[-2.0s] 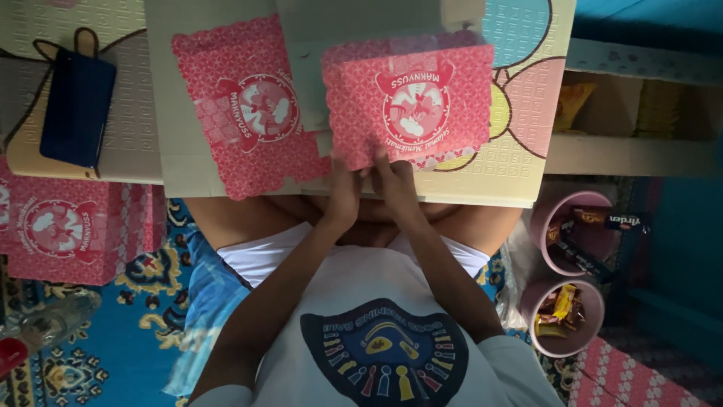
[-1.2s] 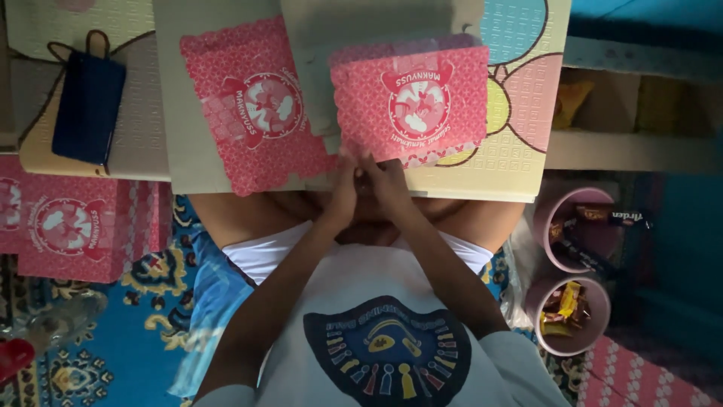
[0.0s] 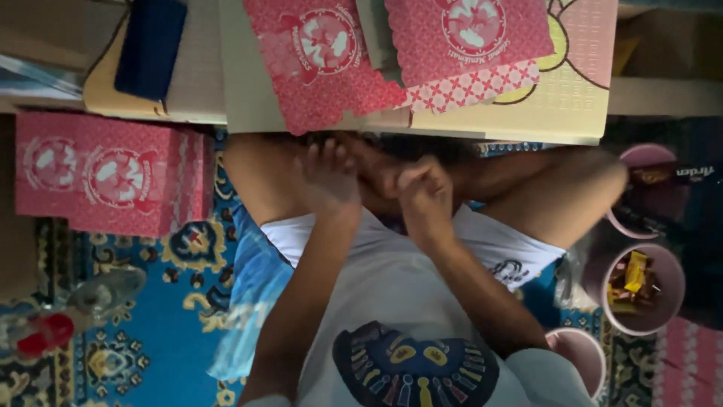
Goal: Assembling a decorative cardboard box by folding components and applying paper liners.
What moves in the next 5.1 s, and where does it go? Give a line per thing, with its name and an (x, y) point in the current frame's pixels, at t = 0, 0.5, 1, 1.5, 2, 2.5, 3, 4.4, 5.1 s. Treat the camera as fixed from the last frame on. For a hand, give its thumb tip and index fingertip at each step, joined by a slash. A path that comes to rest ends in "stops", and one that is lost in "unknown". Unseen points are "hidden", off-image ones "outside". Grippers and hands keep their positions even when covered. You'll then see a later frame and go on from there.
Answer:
pink printed cardboard box blank: (450, 25) (450, 25) (450, 25) outside (487, 8) outside outside outside outside
left hand: (295, 161)/(314, 151) (310, 189)/(324, 184) (357, 126)/(365, 133) outside outside outside (419, 4)/outside outside outside
right hand: (403, 174)/(412, 174) (431, 197)/(489, 159) (486, 139)/(483, 136) (529, 18)/outside (525, 0)/outside outside outside (521, 2)/outside (539, 8)/(543, 9)

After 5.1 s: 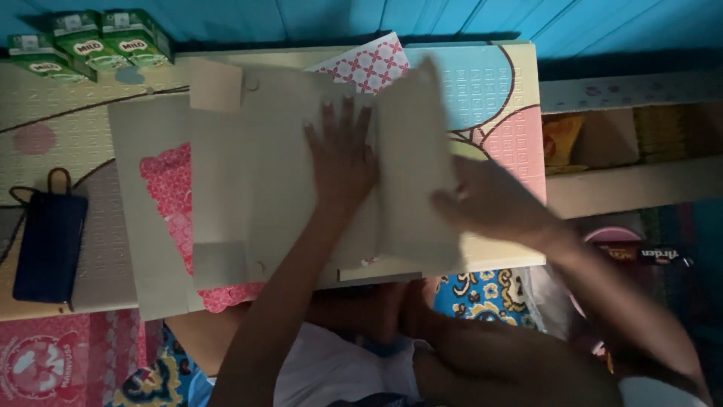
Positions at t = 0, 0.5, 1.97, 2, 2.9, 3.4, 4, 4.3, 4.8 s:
pink printed cardboard box blank: (311, 172) (328, 177) (332, 166) (332, 166) (310, 172) (301, 171) (296, 182) stops
left hand: (366, 149)/(367, 107) (365, 147)/(366, 105) (381, 172)/(370, 127) (381, 172)/(371, 127) (371, 169)/(360, 130) (255, 185)/(280, 162) (294, 193)/(302, 178) (294, 190)/(301, 168) (298, 179)/(301, 160)
right hand: (432, 203)/(441, 188) (475, 195)/(476, 177) (429, 212)/(432, 195) (426, 218)/(427, 198) (409, 230)/(402, 205) (380, 236)/(369, 187) (338, 149)/(349, 92) (335, 151)/(351, 94) (341, 159)/(356, 101)

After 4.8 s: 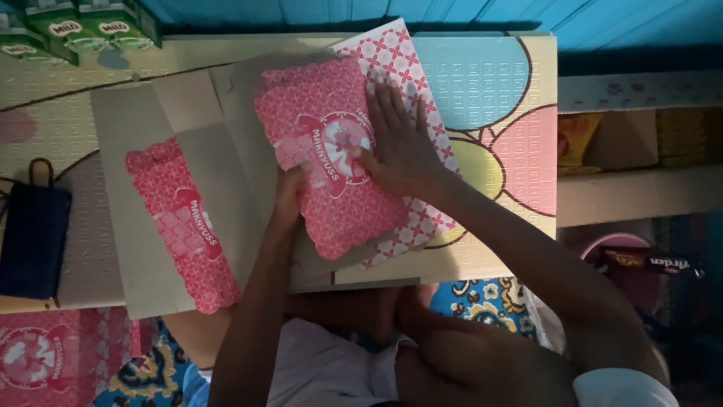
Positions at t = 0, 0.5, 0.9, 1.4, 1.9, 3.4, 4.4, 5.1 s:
pink printed cardboard box blank: (305, 166) (303, 173) (302, 173) (298, 169) (299, 165) (301, 163) (303, 165) (337, 155)
left hand: (307, 168)/(311, 149) (301, 171)/(301, 153) (301, 171)/(297, 149) (299, 166)/(299, 151) (301, 162)/(299, 143) (303, 162)/(304, 144) (299, 168)/(299, 145) (378, 198)/(376, 148)
right hand: (352, 151)/(370, 91) (347, 177)/(369, 113) (352, 180)/(369, 119) (355, 193)/(371, 129) (362, 202)/(375, 138) (374, 239)/(390, 174) (376, 256)/(398, 187) (468, 194)/(471, 183)

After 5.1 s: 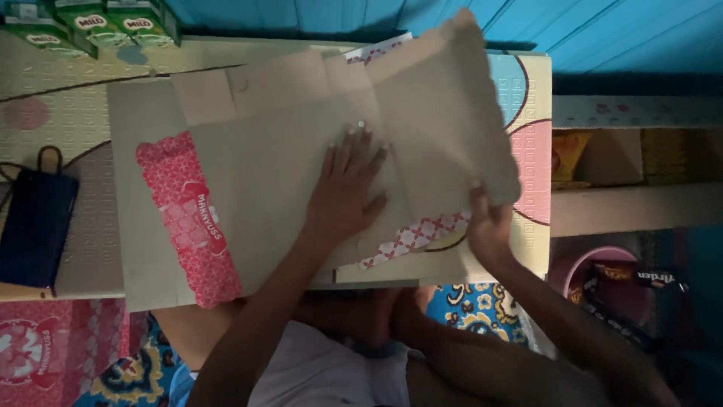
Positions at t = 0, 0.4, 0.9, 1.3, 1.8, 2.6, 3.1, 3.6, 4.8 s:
pink printed cardboard box blank: (345, 153) (313, 166) (309, 169) (344, 161) (318, 171) (359, 153) (347, 164) (354, 167) (344, 161)
left hand: (385, 196)/(384, 146) (390, 200)/(379, 155) (390, 197)/(378, 149) (393, 200)/(383, 146) (383, 197)/(378, 167) (403, 204)/(409, 191) (276, 277)/(245, 249) (266, 279)/(238, 248) (224, 132)/(211, 116)
right hand: (472, 194)/(475, 183) (384, 222)/(382, 184) (414, 214)/(415, 201) (448, 212)/(441, 211) (381, 228)/(396, 180) (492, 177)/(517, 168) (437, 161)/(424, 128) (400, 185)/(376, 133) (365, 237)/(359, 186)

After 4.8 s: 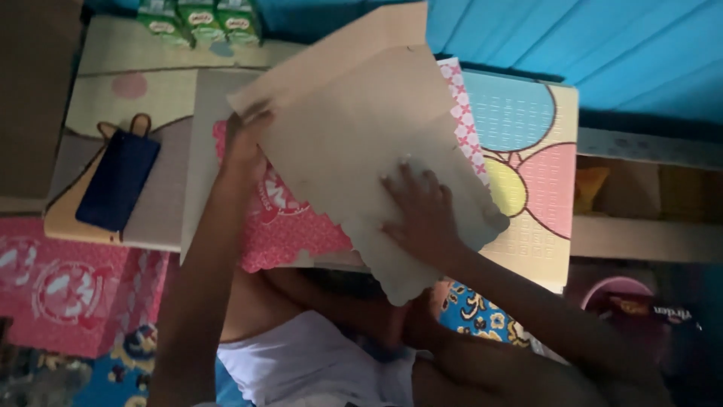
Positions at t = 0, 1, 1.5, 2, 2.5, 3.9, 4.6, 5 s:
pink printed cardboard box blank: (373, 153) (355, 151) (363, 149) (358, 149) (353, 148) (354, 149) (362, 151) (361, 146)
left hand: (271, 113)/(261, 99) (292, 134)/(259, 132) (290, 131)/(272, 114) (286, 135)/(264, 120) (279, 137)/(263, 121) (281, 134)/(264, 127) (278, 148)/(262, 152) (273, 149)/(265, 153)
right hand: (383, 225)/(384, 176) (344, 242)/(330, 194) (345, 239)/(333, 191) (342, 239)/(334, 189) (340, 232)/(338, 185) (361, 218)/(361, 171) (367, 205)/(368, 163) (369, 196)/(368, 162)

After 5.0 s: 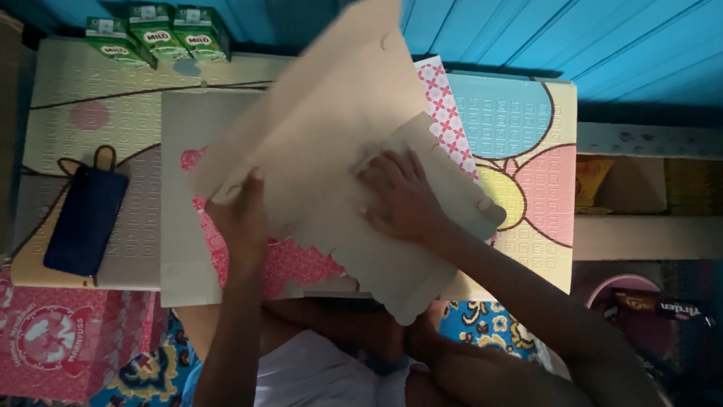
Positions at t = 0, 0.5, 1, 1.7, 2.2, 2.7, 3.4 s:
pink printed cardboard box blank: (350, 161) (348, 163) (354, 164) (355, 169) (355, 171) (364, 193) (404, 198)
left hand: (260, 172)/(252, 176) (262, 169)/(245, 159) (268, 179)/(243, 166) (270, 185)/(243, 172) (272, 194)/(254, 182) (290, 253)/(282, 240) (280, 270)/(287, 238)
right hand: (363, 211)/(360, 176) (367, 214)/(364, 171) (372, 206)/(373, 162) (371, 200)/(374, 162) (379, 202)/(382, 162) (387, 199)/(386, 168) (410, 175)/(411, 139)

